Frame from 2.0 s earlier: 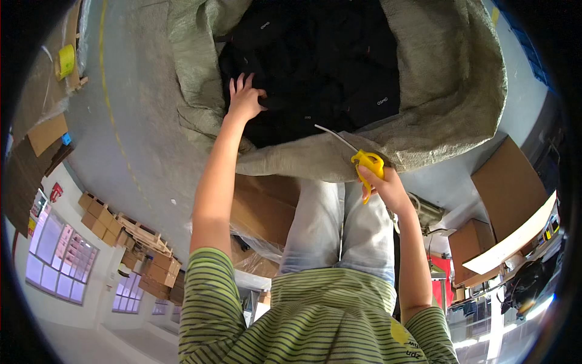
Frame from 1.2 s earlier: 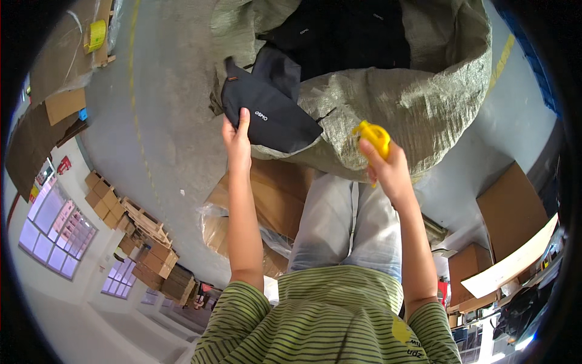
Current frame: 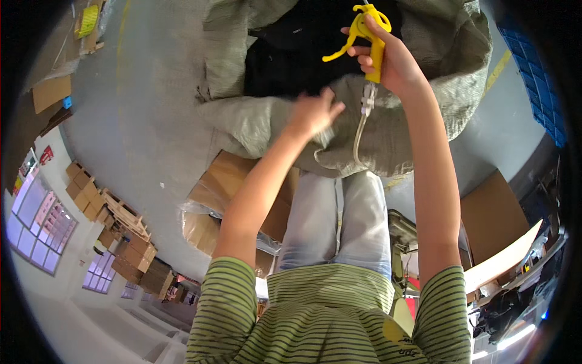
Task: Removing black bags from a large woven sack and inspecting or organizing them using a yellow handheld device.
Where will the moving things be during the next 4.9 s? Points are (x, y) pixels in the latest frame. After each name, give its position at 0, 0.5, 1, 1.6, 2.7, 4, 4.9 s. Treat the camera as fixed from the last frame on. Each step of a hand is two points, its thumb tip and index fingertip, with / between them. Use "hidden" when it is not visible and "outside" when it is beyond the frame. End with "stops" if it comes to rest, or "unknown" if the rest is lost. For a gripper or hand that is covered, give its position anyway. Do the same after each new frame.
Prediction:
yellow air blow gun: (369, 29) (466, 138) (435, 161) (391, 167) (367, 152) (404, 176) (356, 158)
large green woven sack: (347, 77) (354, 102) (340, 93) stops
black fabric bags: hidden (377, 116) (377, 116) (297, 83) (279, 146) hidden hidden
black fabric bags: hidden hidden hidden hidden hidden (348, 119) (274, 91)
left hand: (341, 109)/(330, 96) (382, 192)/(379, 201) (379, 119)/(363, 107) (288, 86)/(266, 74) (274, 126)/(276, 120) (339, 124)/(350, 129) (246, 109)/(247, 106)
right hand: (370, 17)/(343, 31) (466, 131)/(457, 129) (440, 158)/(420, 157) (377, 172)/(373, 173) (357, 157)/(362, 175) (399, 177)/(389, 186) (347, 167)/(354, 170)

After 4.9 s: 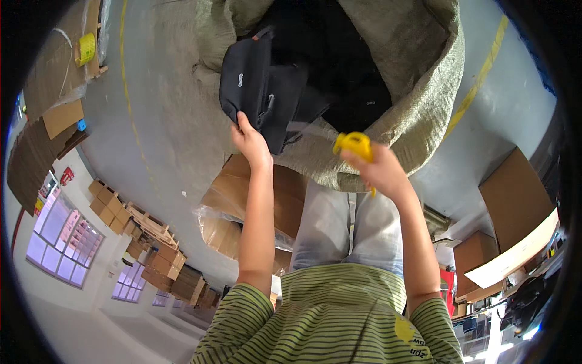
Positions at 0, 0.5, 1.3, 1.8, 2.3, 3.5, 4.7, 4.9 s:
yellow air blow gun: (355, 147) (367, 146) (373, 165) (401, 171) (411, 170) (371, 134) (397, 162) (394, 165)
black fabric bags: (264, 91) (233, 120) (243, 241) hidden hidden hidden hidden hidden
left hand: (237, 112)/(241, 110) (249, 119)/(264, 114) (242, 237)/(230, 235) (374, 106)/(343, 89) (345, 95)/(321, 84) (248, 91)/(264, 90) (295, 126)/(293, 127) (311, 40)/(312, 15)
right hand: (343, 156)/(355, 159) (349, 159)/(355, 165) (367, 170)/(370, 186) (398, 169)/(389, 187) (405, 169)/(396, 176) (362, 140)/(377, 150) (390, 167)/(389, 173) (385, 169)/(387, 176)

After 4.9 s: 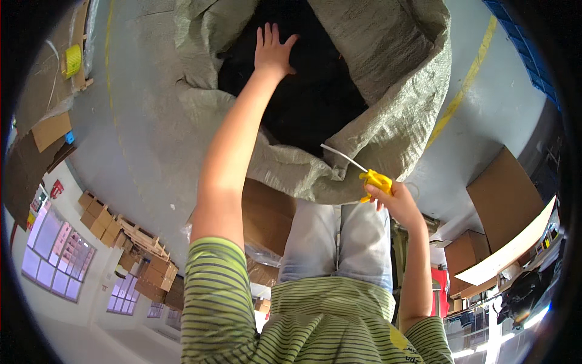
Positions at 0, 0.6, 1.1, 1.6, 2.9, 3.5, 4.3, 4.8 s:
yellow air blow gun: (376, 182) (357, 157) (344, 160) (350, 180) (376, 168) (329, 168) (314, 171) (323, 47)
large green woven sack: (315, 91) (315, 91) (315, 91) (315, 91) (315, 91) (315, 91) (315, 91) (319, 70)
black fabric bags: (271, 45) (260, 104) (237, 132) (213, 262) hidden hidden hidden hidden
black fabric bags: hidden hidden hidden hidden (281, 87) (235, 113) (203, 285) hidden
left hand: (295, 54)/(295, 28) (255, 96)/(251, 88) (230, 116)/(245, 110) (217, 261)/(203, 250) (282, 87)/(278, 83) (208, 123)/(222, 121) (198, 285)/(206, 281) (245, 92)/(266, 94)
right hand: (367, 187)/(370, 193) (349, 164)/(355, 180) (336, 166)/(347, 179) (341, 187)/(350, 202) (369, 168)/(366, 171) (317, 175)/(328, 179) (304, 180)/(320, 190) (317, 37)/(314, 57)

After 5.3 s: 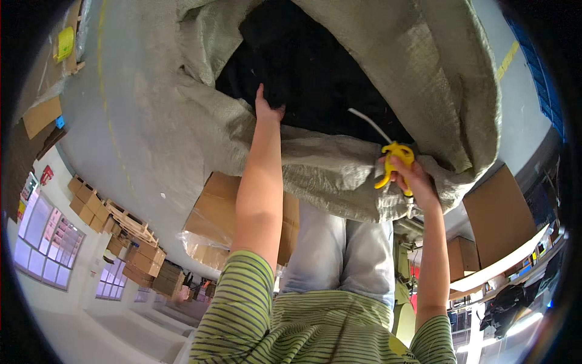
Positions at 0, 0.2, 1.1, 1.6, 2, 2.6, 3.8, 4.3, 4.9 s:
yellow air blow gun: (397, 157) (370, 147) (332, 162) (331, 173) (344, 185) (391, 183) (384, 160) (380, 153) (367, 164)
black fabric bags: (273, 84) (263, 78) (241, 119) (253, 137) (209, 276) hidden hidden hidden hidden
left hand: (258, 81)/(269, 87) (263, 91)/(251, 91) (237, 127)/(257, 128) (244, 153)/(240, 147) (202, 286)/(200, 285) (331, 82)/(288, 69) (305, 84)/(290, 83) (323, 102)/(302, 78) (296, 102)/(269, 89)
right hand: (392, 157)/(384, 162) (362, 153)/(363, 163) (316, 175)/(326, 180) (329, 168)/(344, 173) (335, 193)/(342, 205) (384, 184)/(379, 193) (373, 161)/(378, 175) (367, 152)/(373, 169) (357, 165)/(365, 173)

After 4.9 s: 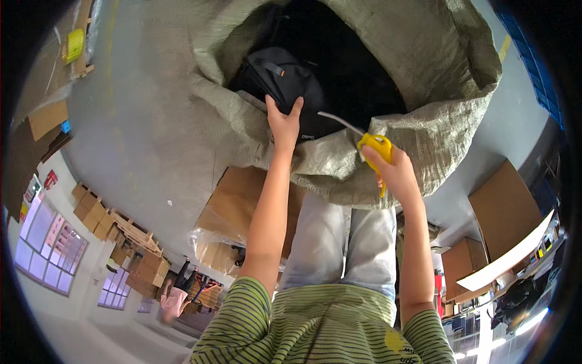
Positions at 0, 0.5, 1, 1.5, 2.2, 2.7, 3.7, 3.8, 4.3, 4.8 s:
yellow air blow gun: (376, 148) (391, 120) (388, 147) (386, 117) (361, 138) (370, 142) (361, 163) (353, 163) (383, 146) (392, 155)
black fabric bags: (280, 84) (285, 82) (266, 79) (239, 74) (257, 124) (246, 157) (232, 279) (256, 272) hidden hidden
left hand: (303, 96)/(275, 86) (270, 83)/(275, 91) (270, 81)/(266, 88) (210, 77)/(222, 91) (233, 115)/(245, 109) (244, 136)/(253, 128) (222, 277)/(218, 279) (245, 275)/(242, 276) (299, 122)/(287, 112) (285, 81)/(272, 73)
right hand: (366, 149)/(373, 159) (378, 122)/(386, 129) (381, 153)/(392, 154) (370, 129)/(379, 132) (352, 139)/(363, 143) (353, 159)/(363, 163) (354, 167)/(363, 178) (345, 168)/(355, 174) (373, 149)/(376, 156) (383, 156)/(381, 161)

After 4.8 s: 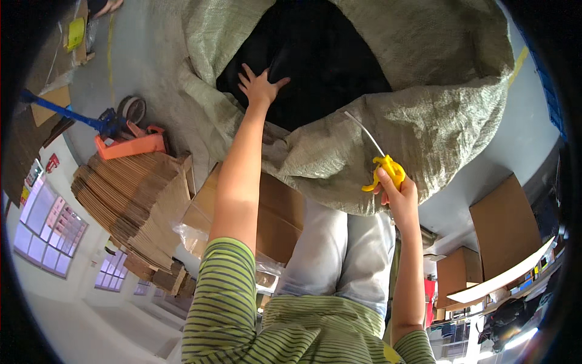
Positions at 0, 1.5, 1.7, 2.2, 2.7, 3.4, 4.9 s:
yellow air blow gun: (389, 170) (373, 158) (369, 164) (349, 199) (381, 194) (396, 177) (348, 149)
black fabric bags: (268, 71) (243, 118) (248, 119) (186, 264) hidden hidden hidden
left hand: (282, 76)/(268, 67) (247, 125)/(259, 114) (251, 124)/(259, 117) (189, 269)/(177, 263) (328, 50)/(307, 45) (362, 53)/(330, 51) (236, 95)/(241, 92)
right hand: (378, 170)/(376, 174) (360, 159)/(369, 164) (355, 167)/(359, 172) (338, 212)/(354, 213) (370, 198)/(365, 204) (401, 170)/(376, 172) (331, 155)/(351, 167)

